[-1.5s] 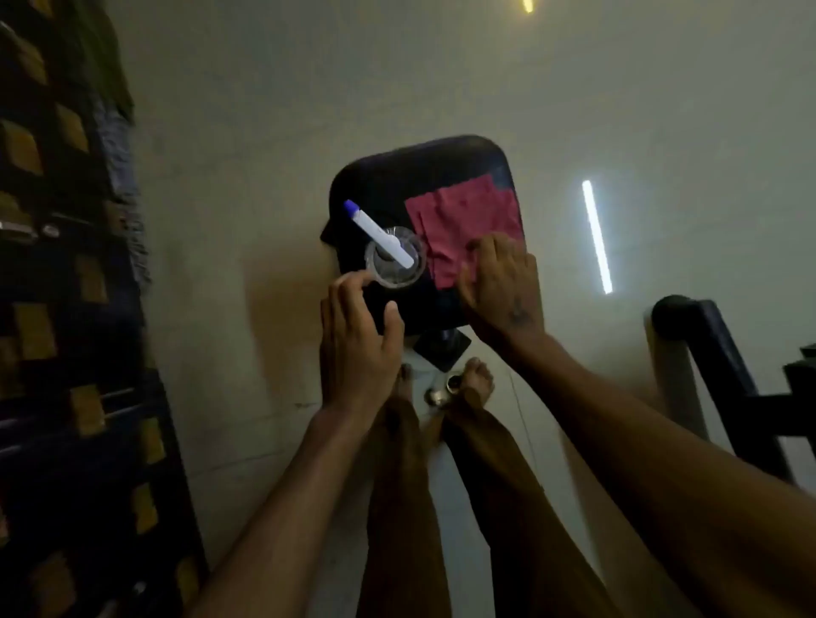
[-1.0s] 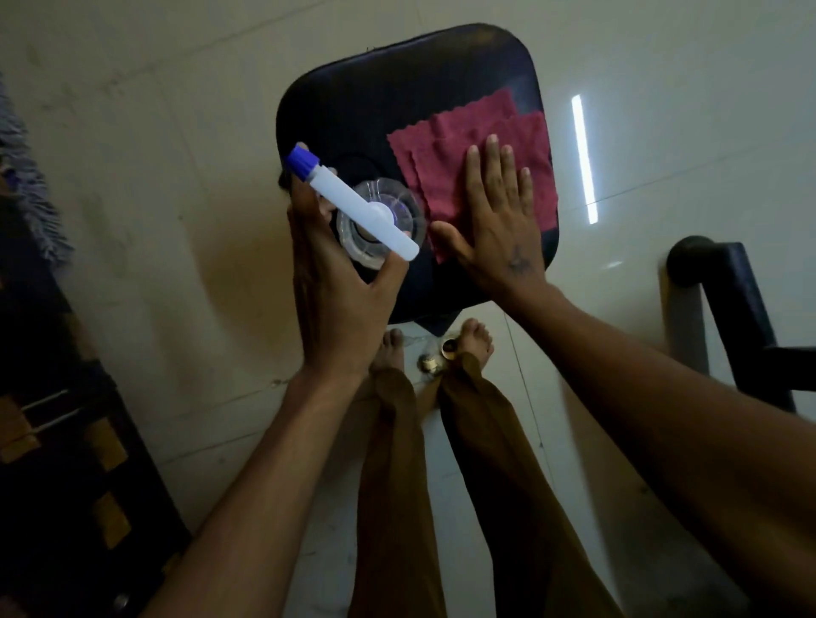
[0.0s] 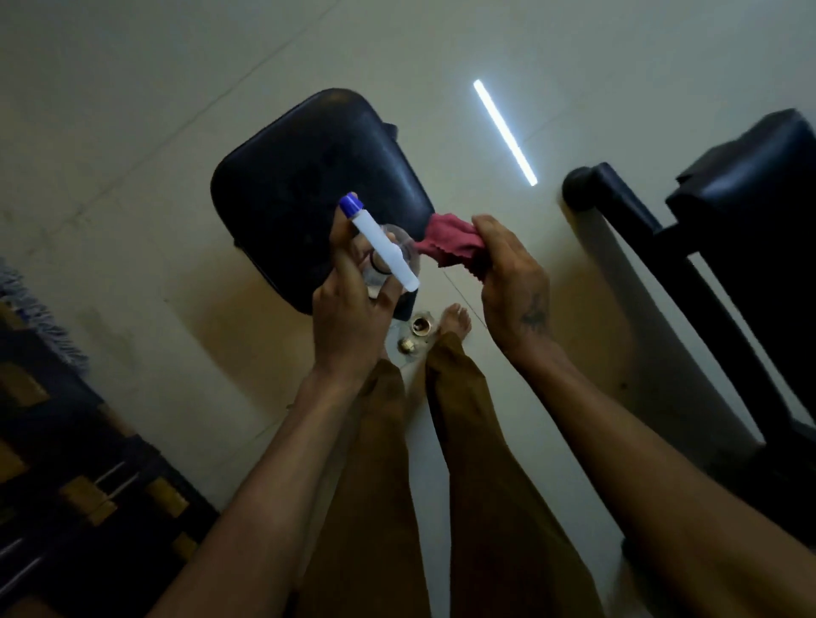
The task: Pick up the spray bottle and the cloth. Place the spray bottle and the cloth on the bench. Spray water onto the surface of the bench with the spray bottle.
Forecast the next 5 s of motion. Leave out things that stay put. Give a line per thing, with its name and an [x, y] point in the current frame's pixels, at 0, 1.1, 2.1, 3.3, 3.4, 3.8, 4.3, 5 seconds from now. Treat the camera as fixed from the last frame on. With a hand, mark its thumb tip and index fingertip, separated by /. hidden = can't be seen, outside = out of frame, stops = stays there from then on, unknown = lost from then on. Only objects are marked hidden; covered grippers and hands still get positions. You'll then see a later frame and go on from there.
clear spray bottle with white and blue trigger: [389, 255] outside outside outside outside outside outside outside
pink cloth: [454, 242] outside outside outside stops
left hand: [403, 269]/[341, 205] outside outside [801, 239]/[801, 204] [790, 228]/[786, 194] [760, 212]/[757, 171] [761, 210]/[758, 171] [759, 188]/[749, 163]
right hand: [474, 253]/[479, 218] outside outside outside outside outside outside outside

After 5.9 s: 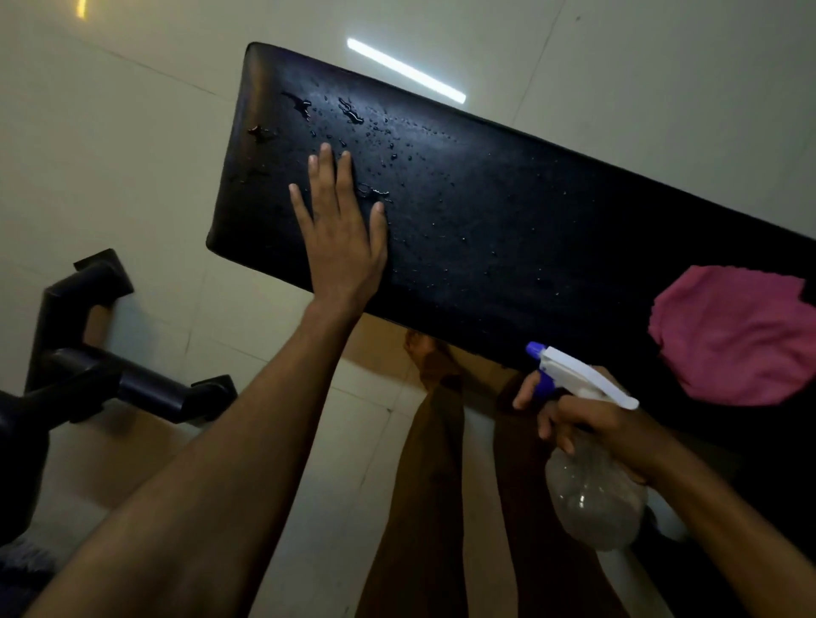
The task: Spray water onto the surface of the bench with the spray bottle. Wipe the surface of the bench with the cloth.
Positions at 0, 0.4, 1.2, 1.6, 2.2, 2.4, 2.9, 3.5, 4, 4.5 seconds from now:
clear spray bottle with white and blue trigger: [592, 459] [645, 432] [680, 462] [663, 527] outside outside outside outside stops
pink cloth: [736, 334] [736, 334] [736, 334] [736, 334] [736, 334] [736, 334] [736, 334] [736, 334] [736, 308] [612, 234]
left hand: [374, 199]/[337, 154] [430, 231]/[402, 181] [558, 297]/[551, 238] [579, 302]/[572, 245] [598, 308]/[572, 245] [599, 311]/[570, 247] [604, 310]/[573, 247] [596, 307]/[571, 246] [593, 307]/[571, 242] [509, 271]/[480, 215]
right hand: [550, 411]/[527, 402] [653, 389]/[630, 376] [733, 437]/[721, 425] [701, 500]/[671, 480] outside outside outside [693, 406]/[721, 374] [725, 325]/[730, 317] [577, 253]/[587, 232]

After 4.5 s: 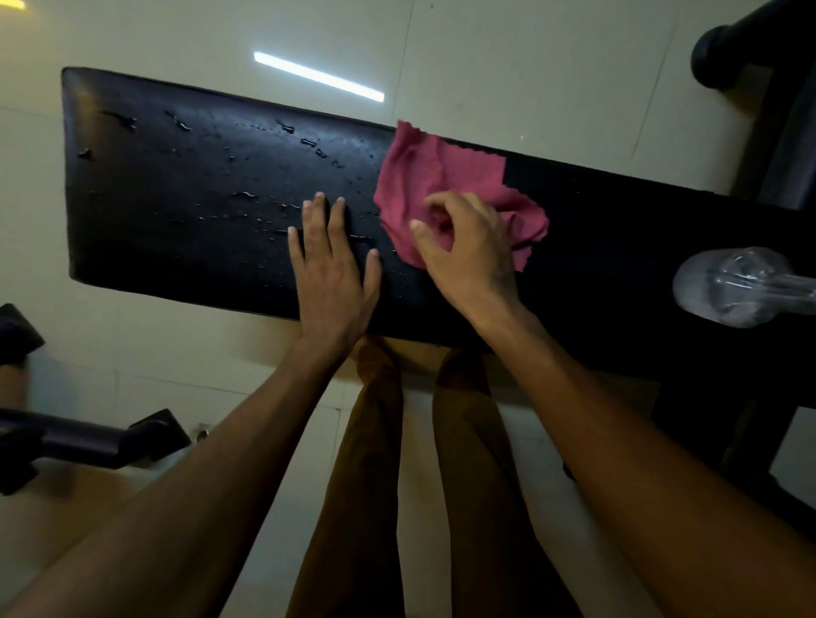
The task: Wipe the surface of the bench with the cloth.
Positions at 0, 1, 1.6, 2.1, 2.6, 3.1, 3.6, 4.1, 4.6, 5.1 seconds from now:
pink cloth: [453, 198] [422, 178] [448, 231] [457, 257] [459, 282] [446, 257] [399, 229] [320, 188] [276, 189] [271, 155]
left hand: [372, 248]/[334, 200] [328, 216]/[301, 164] [329, 219]/[305, 169] [327, 217]/[304, 169] [326, 221]/[304, 167] [327, 224]/[307, 171] [293, 222]/[293, 174] [353, 229]/[343, 171] [316, 224]/[300, 168] [300, 178]/[290, 113]
right hand: [415, 219]/[426, 199] [376, 172]/[411, 128] [409, 244]/[424, 196] [424, 268]/[442, 227] [432, 285]/[461, 253] [421, 251]/[455, 225] [365, 220]/[401, 191] [402, 220]/[416, 176] stops

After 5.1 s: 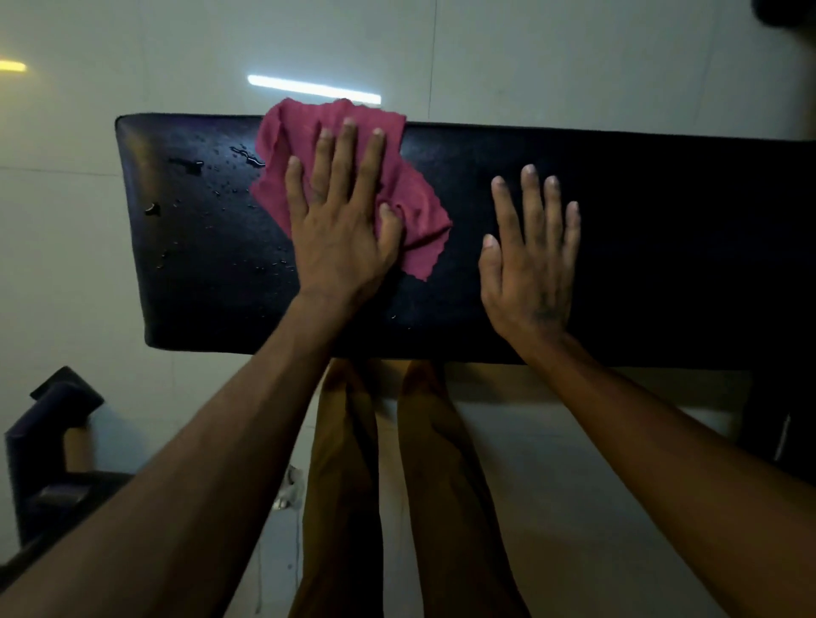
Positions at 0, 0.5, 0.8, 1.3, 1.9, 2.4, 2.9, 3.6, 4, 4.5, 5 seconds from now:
pink cloth: [349, 182] [375, 165] [272, 171] [371, 166] [239, 157] [172, 166] [189, 277] [216, 311] [198, 299] [307, 299] [320, 276]
left hand: [383, 203]/[366, 131] [414, 159]/[402, 105] [308, 175]/[278, 111] [395, 162]/[394, 112] [281, 155]/[277, 121] [146, 166]/[111, 130] [233, 290]/[169, 258] [253, 309]/[186, 306] [195, 309]/[148, 332] [359, 324]/[309, 284] [356, 310]/[332, 257]
right hand: [496, 233]/[513, 177] [495, 231]/[514, 174] [490, 236]/[509, 177] [481, 235]/[505, 177] [472, 234]/[506, 177] [464, 227]/[505, 172] stops

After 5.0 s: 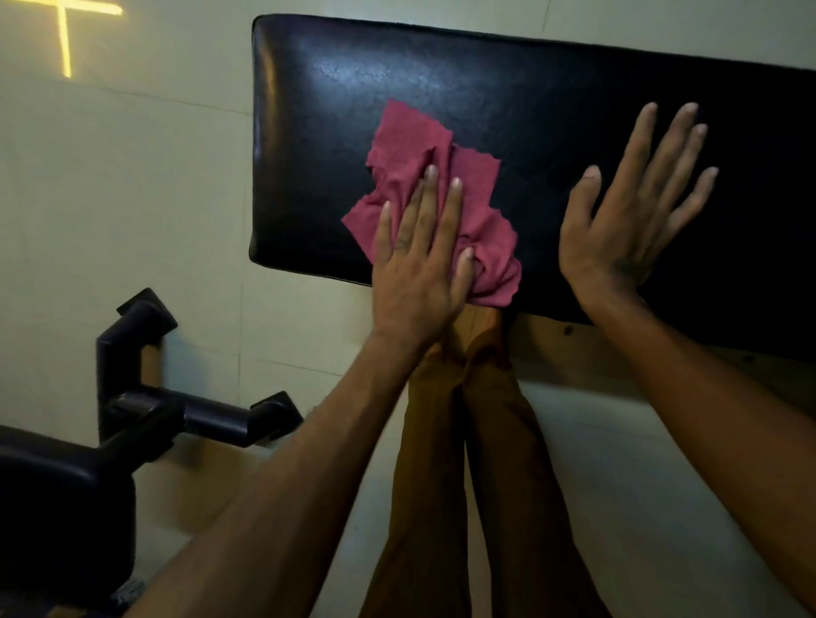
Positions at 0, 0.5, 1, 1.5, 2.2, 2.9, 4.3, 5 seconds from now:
pink cloth: [433, 206] [454, 223] [499, 243] [474, 232] [430, 220] [373, 197] [632, 158] [757, 202]
left hand: [465, 247]/[449, 187] [476, 274]/[477, 214] [523, 312]/[534, 256] [493, 302]/[482, 227] [450, 295]/[441, 213] [405, 233]/[376, 168] [663, 206]/[658, 132] [577, 180]/[567, 115]
right hand: [598, 168]/[671, 109] [603, 165]/[674, 109] [605, 169]/[672, 110] [607, 173]/[669, 112] [621, 172]/[665, 114] [620, 175]/[666, 117] [745, 200]/[754, 153] [667, 234]/[726, 163]

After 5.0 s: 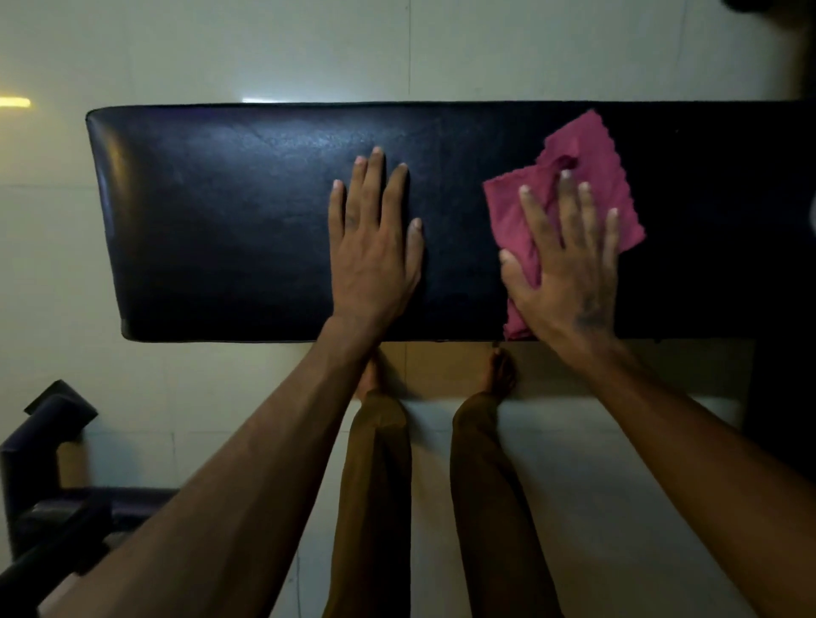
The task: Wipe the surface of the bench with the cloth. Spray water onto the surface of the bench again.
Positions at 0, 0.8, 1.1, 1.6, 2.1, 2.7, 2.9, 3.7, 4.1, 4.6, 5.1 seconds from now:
clear spray bottle with white and blue trigger: [812, 214] [812, 214] [812, 214] [812, 214] [812, 214] [812, 214] [812, 214] [812, 214] [812, 214] [812, 214] outside
pink cloth: [564, 214] [480, 132] [686, 145] [642, 239] [547, 289] [619, 288] [679, 263] [660, 176] [660, 219] [749, 206] [647, 208]
left hand: [413, 217]/[391, 163] [416, 217]/[395, 162] [417, 218]/[393, 163] [417, 218]/[395, 165] [402, 218]/[396, 164] [410, 219]/[400, 162] [446, 221]/[435, 165] [492, 232]/[484, 176] [493, 234]/[490, 173] [719, 289]/[719, 229] [738, 218]/[737, 163]
right hand: [504, 252]/[534, 185] [447, 133]/[445, 96] [661, 123]/[681, 92] [591, 262]/[629, 214] [494, 331]/[522, 290] [554, 311]/[574, 273] [646, 276]/[659, 233] [597, 181]/[624, 133] [594, 234]/[632, 185] outside outside

